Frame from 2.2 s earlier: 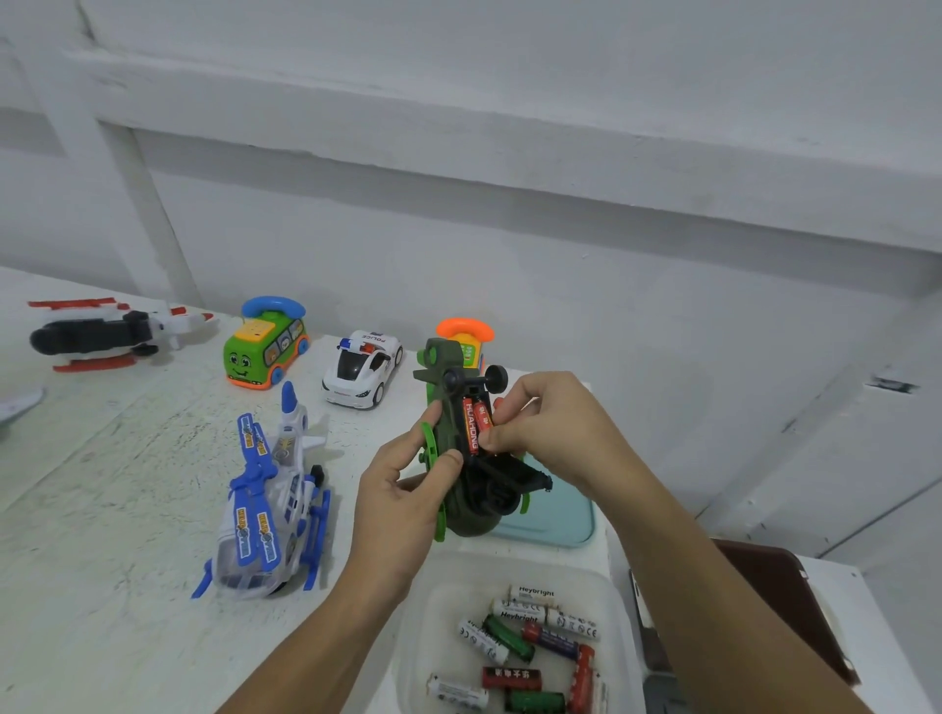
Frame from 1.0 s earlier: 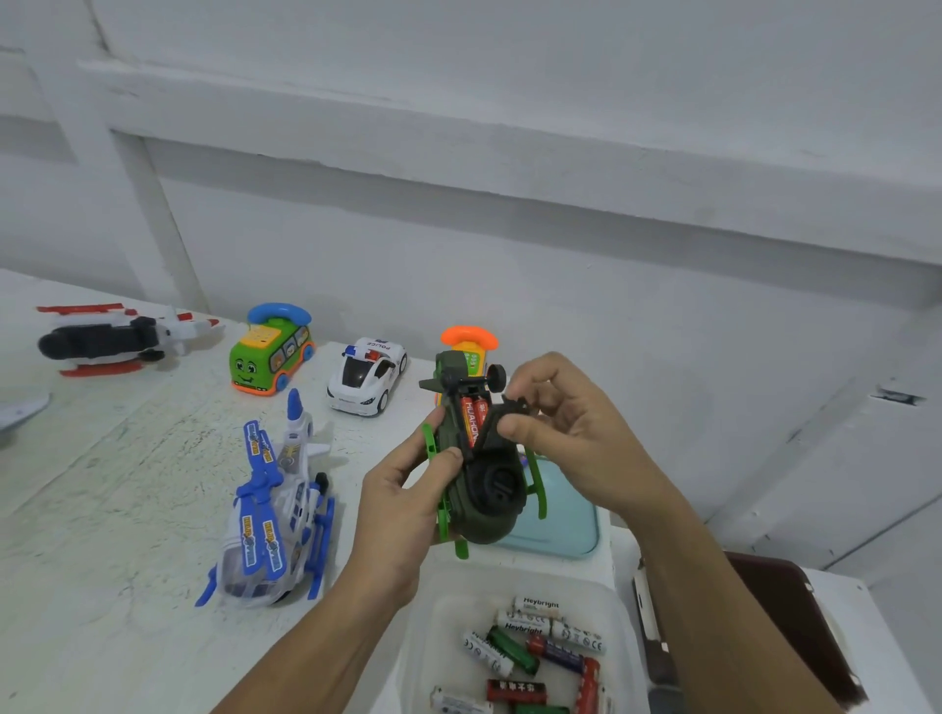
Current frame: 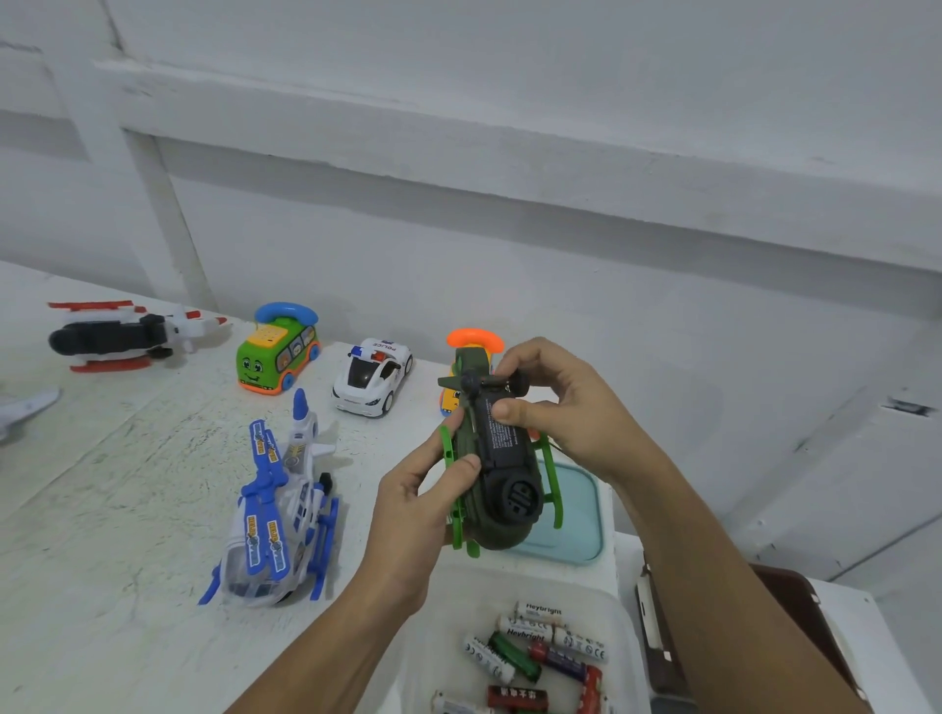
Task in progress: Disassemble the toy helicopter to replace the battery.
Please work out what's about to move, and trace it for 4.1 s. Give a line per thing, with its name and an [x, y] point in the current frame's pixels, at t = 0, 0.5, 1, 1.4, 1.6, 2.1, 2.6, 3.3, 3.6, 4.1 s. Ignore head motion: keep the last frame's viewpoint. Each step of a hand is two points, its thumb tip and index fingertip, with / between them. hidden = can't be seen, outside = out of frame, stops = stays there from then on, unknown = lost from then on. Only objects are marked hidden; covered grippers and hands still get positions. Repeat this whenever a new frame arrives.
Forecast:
red-handled screwdriver: hidden hidden [515, 419] [576, 330] [590, 271] [538, 312] [536, 318] [530, 328] [522, 316] [527, 316]
right hand: [491, 413]/[501, 383] [486, 408]/[508, 373] [518, 422]/[531, 420] [569, 329]/[582, 313] [578, 280]/[634, 202] [527, 325]/[556, 241] [524, 332]/[561, 245] [528, 279]/[573, 282] [562, 273]/[549, 256] [559, 263]/[543, 257]

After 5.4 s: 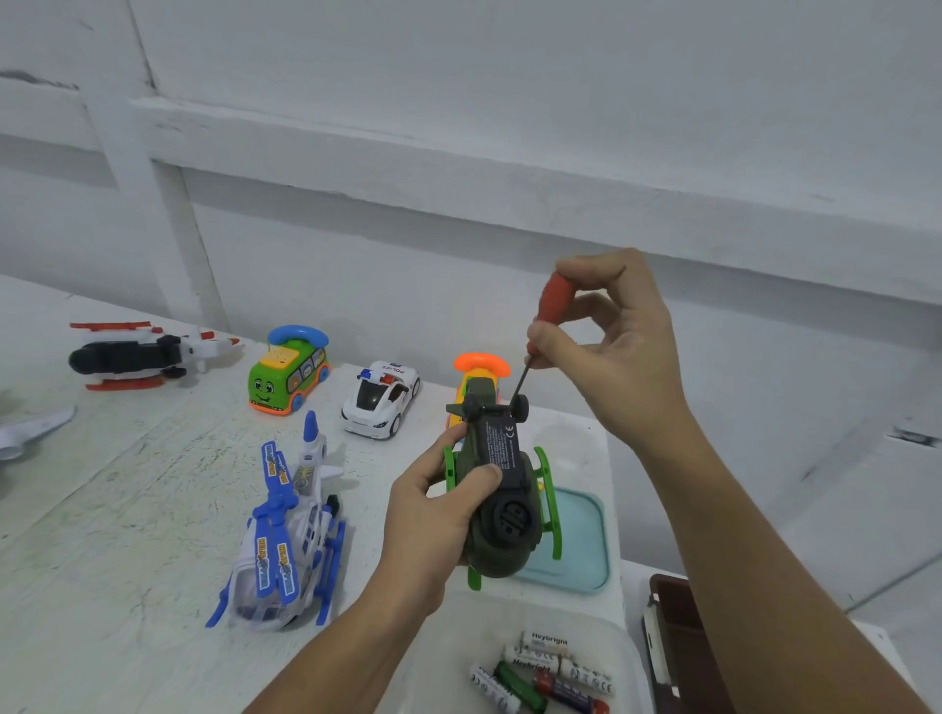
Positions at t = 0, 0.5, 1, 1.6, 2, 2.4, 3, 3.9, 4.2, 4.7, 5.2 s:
green toy helicopter: [497, 484] [478, 475] [468, 478] [466, 479] [469, 483] [478, 481] [456, 397] [149, 462] [166, 488] [178, 494] [145, 493]
red-handled screwdriver: [543, 324] [574, 388] [564, 466] [569, 474] [572, 477] hidden hidden [555, 478] stops
left hand: [497, 465]/[476, 415] [479, 459]/[459, 413] [467, 460]/[449, 414] [466, 464]/[449, 423] [469, 468]/[452, 430] [478, 458]/[454, 441] [381, 416]/[383, 361] [14, 477]/[40, 430] [53, 507]/[75, 472] [86, 499]/[87, 478] [70, 487]/[73, 468]
right hand: [537, 331]/[563, 273] [582, 378]/[610, 362] [567, 460]/[585, 450] [577, 480]/[576, 466] [588, 470]/[591, 459] [501, 448]/[497, 434] [458, 409]/[503, 363] [140, 475]/[134, 466] [164, 504]/[161, 479] [186, 498]/[224, 472] [110, 496]/[123, 477]

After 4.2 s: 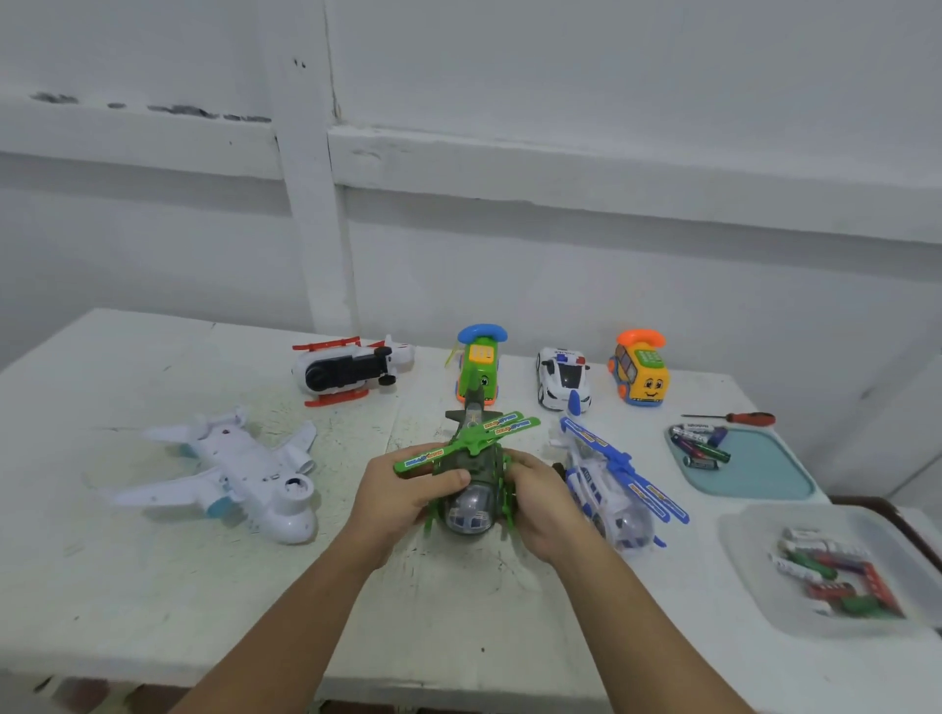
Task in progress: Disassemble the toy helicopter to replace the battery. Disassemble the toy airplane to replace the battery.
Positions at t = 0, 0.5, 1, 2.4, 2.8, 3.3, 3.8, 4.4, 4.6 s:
red-handled screwdriver: [737, 418] [737, 418] [737, 418] [737, 418] [737, 418] [737, 418] [745, 416] [754, 413] [769, 386]
white toy airplane: [246, 471] [246, 471] [246, 471] [234, 386] [413, 266] [695, 295] [694, 342] [665, 361] [666, 360]
white battery cover: hidden hidden hidden [198, 383] [421, 259] [767, 289] [782, 335] [759, 352] [759, 351]
left hand: [465, 484]/[463, 456] [481, 475]/[469, 459] [467, 467]/[447, 455] [207, 421]/[136, 409] [419, 291]/[381, 251] [749, 323]/[741, 296] [783, 366]/[774, 340] [760, 379]/[738, 348] [759, 379]/[737, 348]
right hand: [499, 477]/[478, 459] [516, 470]/[517, 447] [504, 469]/[506, 453] [242, 429]/[253, 391] [449, 328]/[476, 273] [789, 319]/[826, 320] [806, 363]/[793, 358] [760, 413]/[776, 414] [779, 384]/[788, 388]

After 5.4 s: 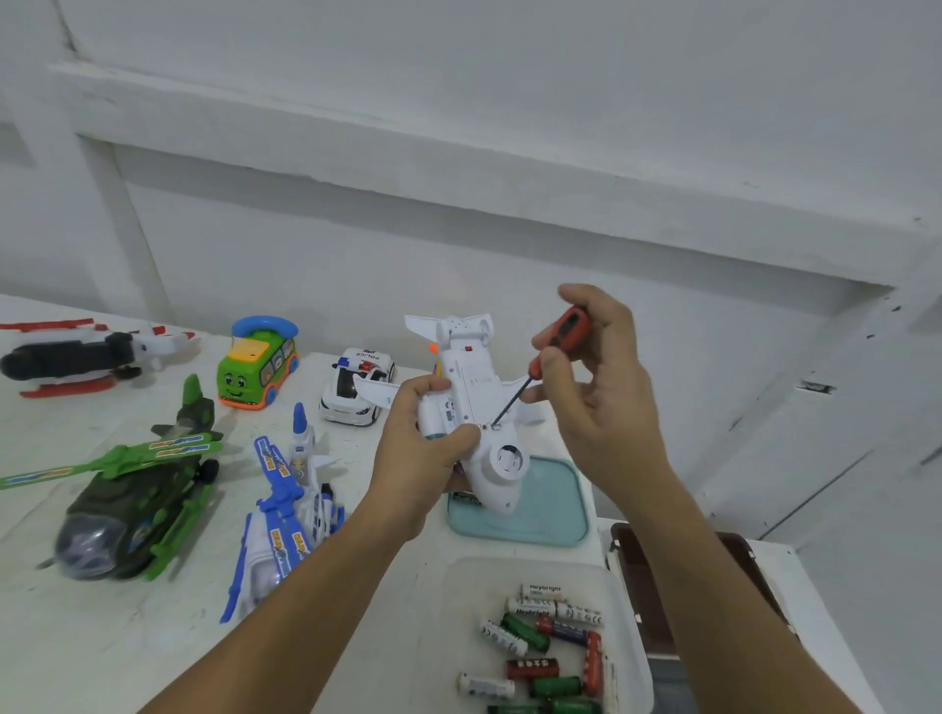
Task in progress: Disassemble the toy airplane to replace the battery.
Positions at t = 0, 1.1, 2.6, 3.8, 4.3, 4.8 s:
red-handled screwdriver: [546, 353] [505, 382] [487, 392] [623, 442] [645, 448] [623, 461]
white toy airplane: [478, 400] [474, 410] [459, 428] [502, 440] [515, 455] [515, 448]
white battery cover: [481, 399] [475, 409] [455, 428] [506, 438] [520, 453] [520, 445]
left hand: [471, 431]/[453, 389] [470, 444]/[449, 395] [458, 459]/[436, 407] [498, 465]/[472, 429] [517, 472]/[490, 445] [516, 466]/[486, 440]
right hand: [550, 348]/[562, 292] [502, 357]/[493, 316] [466, 395]/[456, 337] [582, 453]/[651, 389] [605, 460]/[678, 409] [594, 458]/[656, 430]

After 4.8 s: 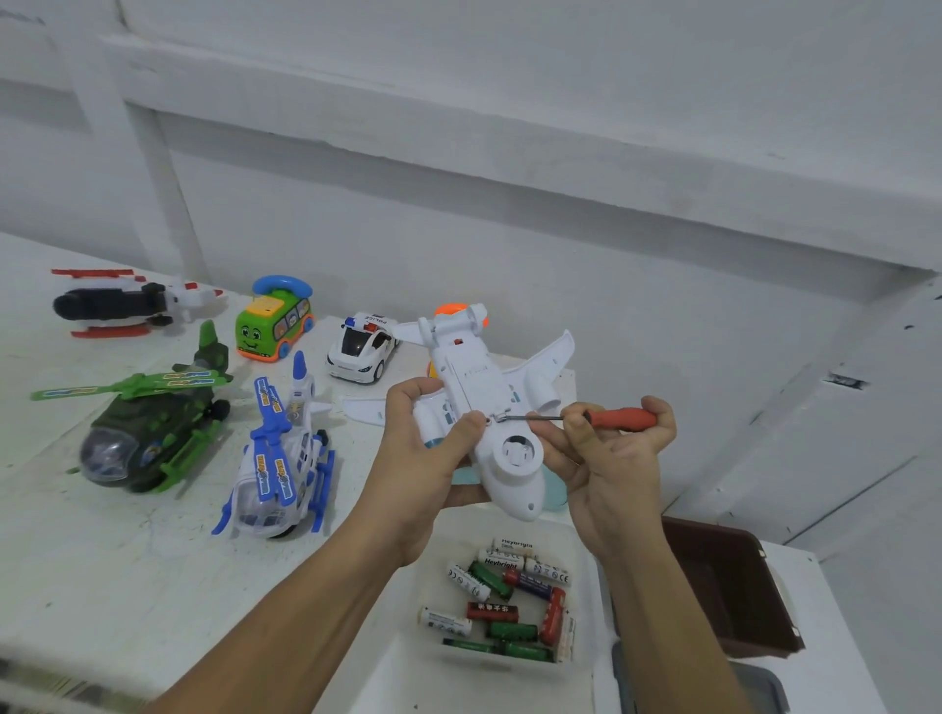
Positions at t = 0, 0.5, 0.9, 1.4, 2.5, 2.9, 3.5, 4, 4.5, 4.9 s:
red-handled screwdriver: [592, 418] [581, 424] [596, 386] [519, 365] [565, 401] [621, 300] [549, 387] [550, 380] [567, 490] [546, 525]
white toy airplane: [480, 395] [474, 399] [478, 407] [473, 380] [455, 388] [450, 422] [453, 468] [453, 468] [454, 468] [444, 466]
white battery cover: [481, 389] [479, 395] [483, 405] [484, 384] [544, 408] [540, 417] stops
red and blue battery: hidden hidden hidden hidden [450, 384] [443, 421] [445, 471] [450, 472] [548, 640] [548, 640]
gold and black battery: hidden hidden hidden hidden [462, 383] [457, 419] [461, 468] [465, 472] [461, 470] [451, 466]
left hand: [479, 411]/[453, 384] [472, 421]/[449, 390] [474, 430]/[450, 397] [480, 404]/[454, 369] [447, 412]/[426, 379] [441, 451]/[419, 408] [432, 485]/[422, 447] [435, 484]/[430, 443] [437, 480]/[435, 442] [427, 479]/[419, 445]
right hand: [560, 412]/[624, 387] [554, 418]/[606, 392] [564, 382]/[627, 322] [500, 389]/[504, 387] [553, 413]/[564, 410] [604, 295]/[600, 302] [520, 385]/[517, 389] [517, 380]/[518, 391] [543, 494]/[546, 499] [527, 511]/[507, 496]

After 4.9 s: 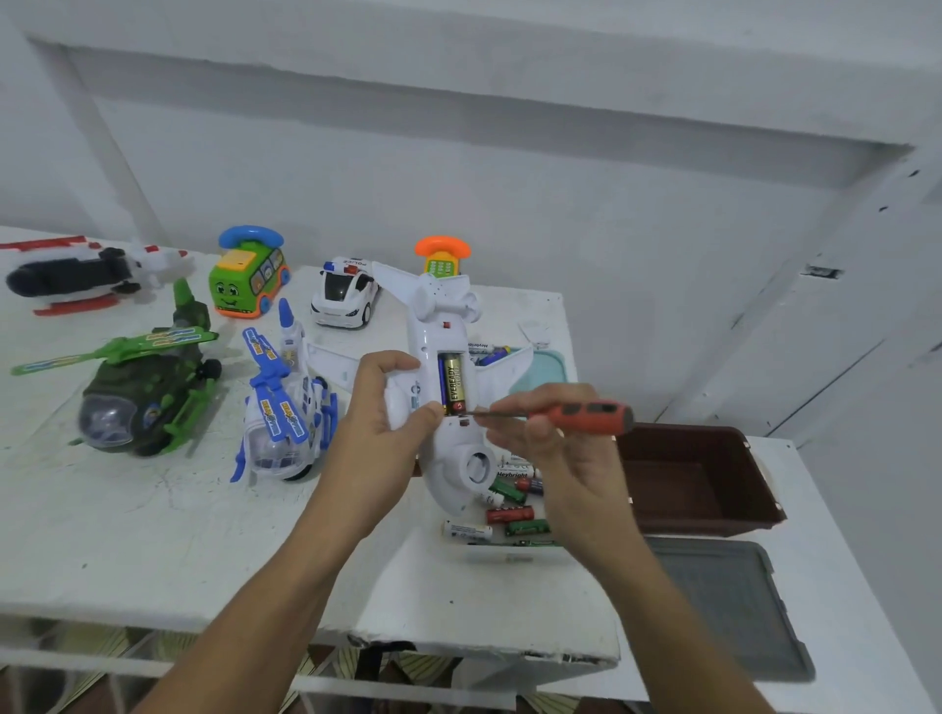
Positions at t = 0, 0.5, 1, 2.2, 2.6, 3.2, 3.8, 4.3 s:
red-handled screwdriver: [556, 417] [543, 453] [546, 439] [604, 344] [518, 343] [534, 322] [572, 322] [597, 335]
white toy airplane: [449, 384] [446, 390] [453, 396] [460, 387] [461, 390] [463, 390] [473, 397] [475, 396]
gold and black battery: [456, 383] [452, 386] [459, 395] [543, 511] stops
blue battery: [445, 383] [440, 387] [447, 396] [457, 386] [456, 387] [459, 390] [475, 400] [483, 428]
left hand: [434, 399]/[422, 366] [431, 407]/[414, 375] [436, 412]/[419, 381] [447, 402]/[436, 367] [441, 405]/[430, 371] [446, 407]/[432, 373] [456, 415]/[443, 381] [460, 415]/[450, 377]
right hand: [537, 406]/[516, 397] [516, 432]/[504, 422] [521, 425]/[510, 418] [583, 340]/[571, 338] [488, 342]/[483, 343] [503, 316]/[501, 324] [545, 322]/[542, 328] [576, 330]/[569, 340]

